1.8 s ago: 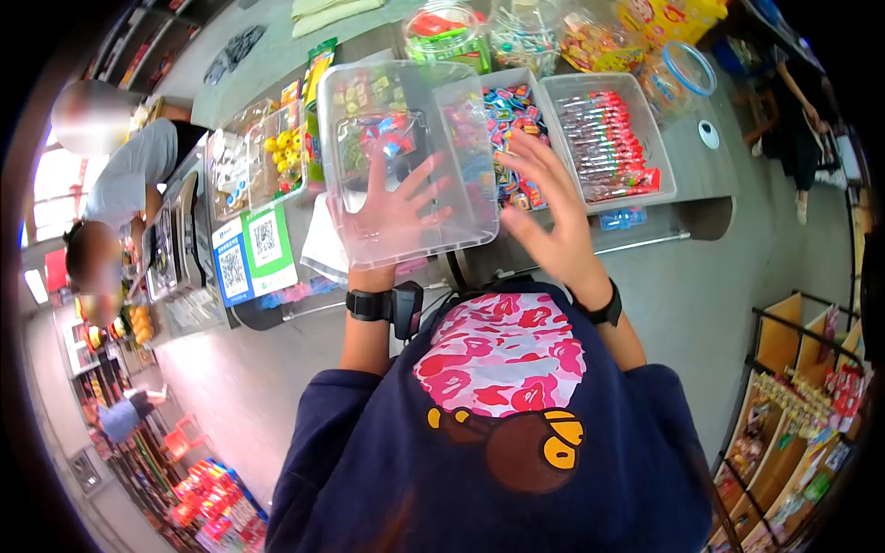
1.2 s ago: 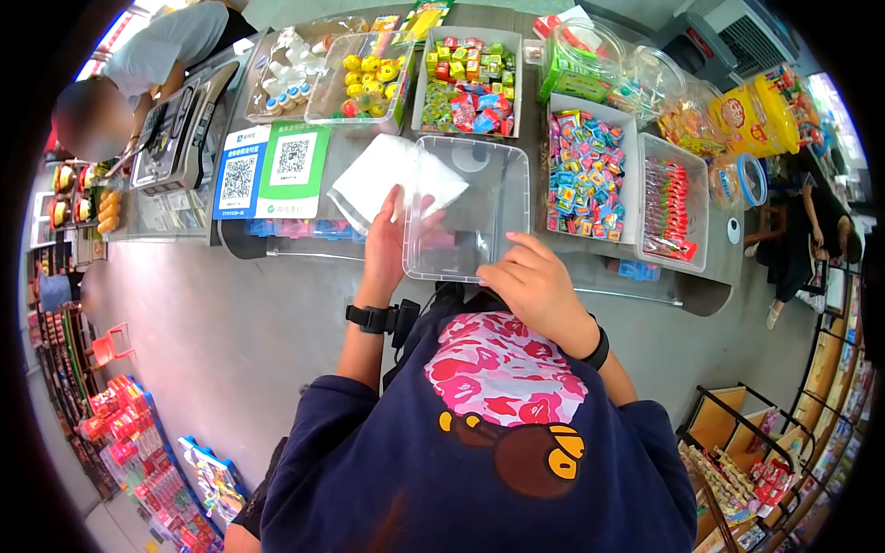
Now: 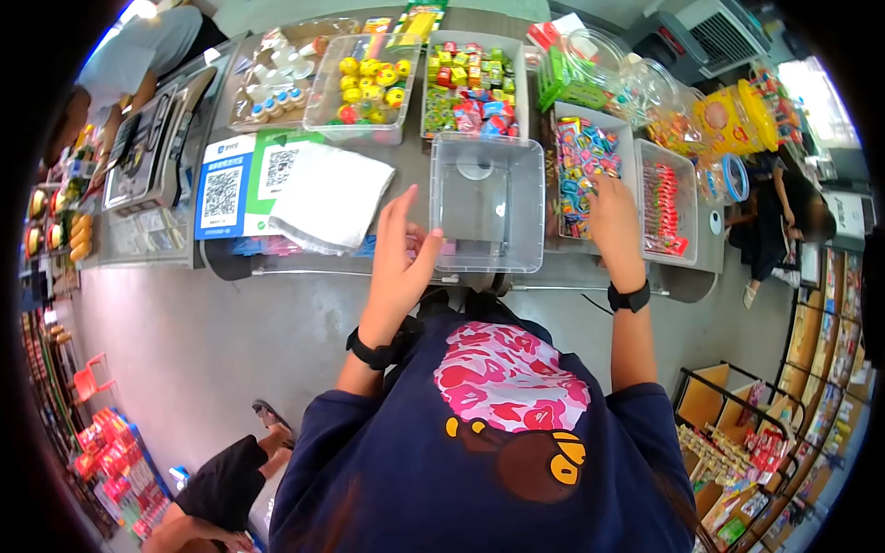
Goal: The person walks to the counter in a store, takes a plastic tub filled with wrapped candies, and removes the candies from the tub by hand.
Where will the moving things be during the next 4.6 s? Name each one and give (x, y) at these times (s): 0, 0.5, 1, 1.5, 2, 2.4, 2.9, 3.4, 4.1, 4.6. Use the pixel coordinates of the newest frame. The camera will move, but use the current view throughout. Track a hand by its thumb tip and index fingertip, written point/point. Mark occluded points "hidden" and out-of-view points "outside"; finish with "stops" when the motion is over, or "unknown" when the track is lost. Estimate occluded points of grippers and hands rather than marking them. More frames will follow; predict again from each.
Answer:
clear plastic tub: (485, 203) (485, 203) (496, 206) (513, 212) (515, 213) (515, 213) (519, 213) (524, 216) stops
folded white cloth: (332, 196) (336, 195) (381, 201) (391, 202) stops
green and blue wrapped candy: hidden (502, 190) (468, 228) (478, 221) (479, 173) stops
yellow and blue wrapped candy: hidden hidden hidden hidden hidden hidden hidden (588, 192) (514, 214) (498, 234)
left hand: (434, 226)/(416, 184) (384, 205)/(379, 182) (432, 206)/(429, 176) (462, 223)/(438, 176) (464, 223)/(445, 175) (465, 221)/(447, 175) (459, 211)/(437, 176) (466, 217)/(440, 176) (479, 241)/(470, 186) (479, 242)/(473, 187)
right hand: (598, 190)/(597, 175) (510, 185)/(497, 179) (494, 236)/(482, 229) (517, 223)/(495, 224) (508, 202)/(497, 196) (508, 195)/(489, 187) (594, 208)/(601, 177) (591, 196)/(588, 180) (518, 209)/(517, 203) (513, 233)/(509, 230)

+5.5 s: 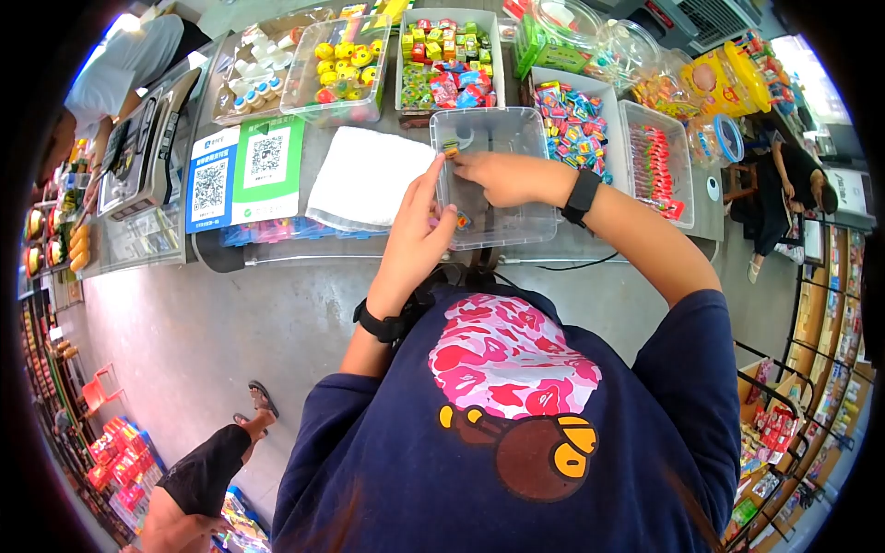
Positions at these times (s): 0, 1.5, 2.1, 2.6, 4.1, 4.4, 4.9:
right hand: (491, 181)/(457, 164) (481, 161)/(460, 154) (480, 162)/(459, 157) (480, 155)/(470, 149) (458, 158)/(448, 144) (456, 157)/(457, 148) (466, 169)/(463, 157)

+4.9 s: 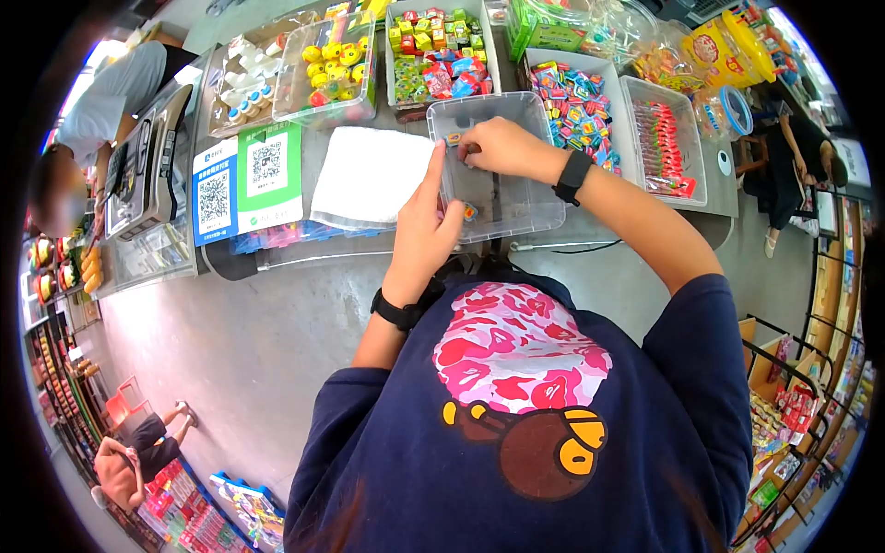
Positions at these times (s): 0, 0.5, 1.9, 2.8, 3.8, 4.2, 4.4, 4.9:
orange and blue wrapped candy: (470, 212) (470, 212) (462, 194) hidden hidden (470, 155) (469, 157) (457, 157)
right hand: (468, 159)/(464, 147) (473, 164)/(469, 155) (474, 207)/(463, 187) (491, 157)/(492, 156) (478, 144)/(476, 143) (477, 150)/(478, 144) (468, 155)/(474, 142) (460, 157)/(467, 146)

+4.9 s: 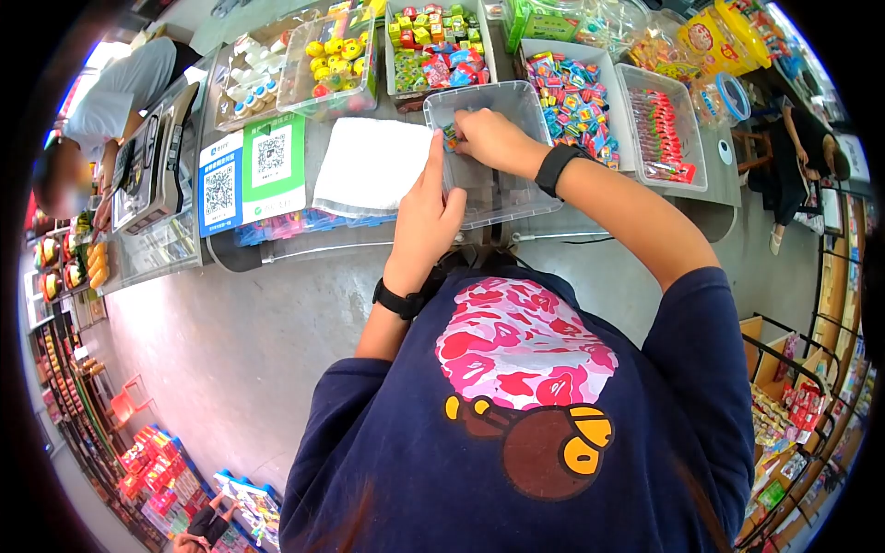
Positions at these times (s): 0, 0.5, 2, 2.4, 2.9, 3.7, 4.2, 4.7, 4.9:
clear plastic tub: (491, 155) (490, 154) (506, 155) (512, 153) (496, 153) stops
blue wrapped candy: hidden hidden hidden (588, 92) (480, 154) (482, 148) (477, 138) (469, 121) (464, 126)
orange and blue wrapped candy: hidden hidden hidden hidden (539, 130) (493, 153) (481, 173) (469, 194) (469, 194)
yellow multicolored wrapped candy: hidden hidden (583, 96) (605, 96) (520, 122) (495, 131) hidden hidden hidden
left hand: (454, 190)/(435, 129) (454, 190)/(434, 130) (453, 180)/(423, 124) (475, 170)/(453, 109) (474, 141)/(497, 120) (479, 149)/(482, 130) (479, 141)/(480, 124) (469, 117)/(474, 103) (474, 132)/(477, 107)
right hand: (459, 144)/(465, 134) (458, 149)/(456, 144) (575, 100)/(576, 87) (578, 102)/(567, 90) (513, 129)/(493, 116) (502, 138)/(493, 120) (513, 160)/(498, 135) (511, 130)/(506, 123) (506, 139)/(500, 131)

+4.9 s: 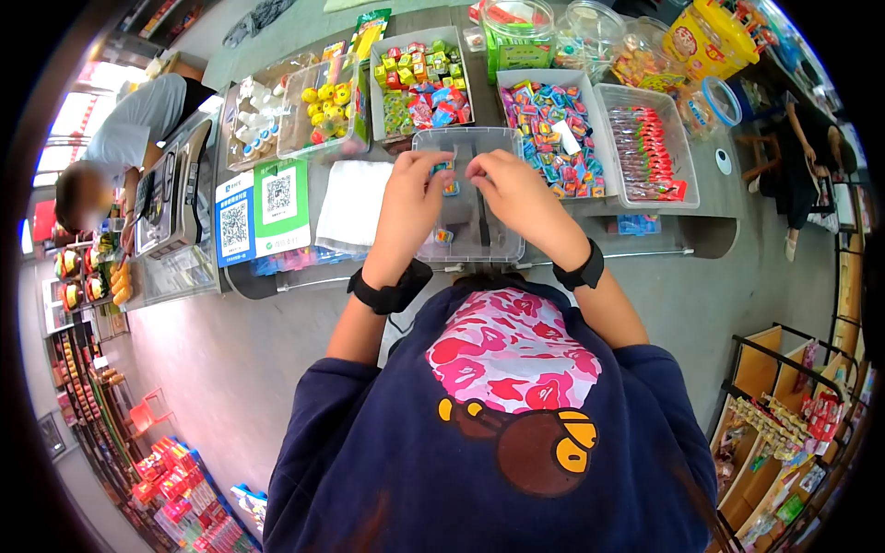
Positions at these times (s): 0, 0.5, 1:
blue wrapped candy: (441, 169) (448, 191) (456, 215)
left hand: (447, 176)/(449, 151) (443, 216)/(449, 202) (423, 202)/(435, 168)
right hand: (479, 180)/(473, 172) (471, 198)/(463, 188) (464, 201)/(451, 194)

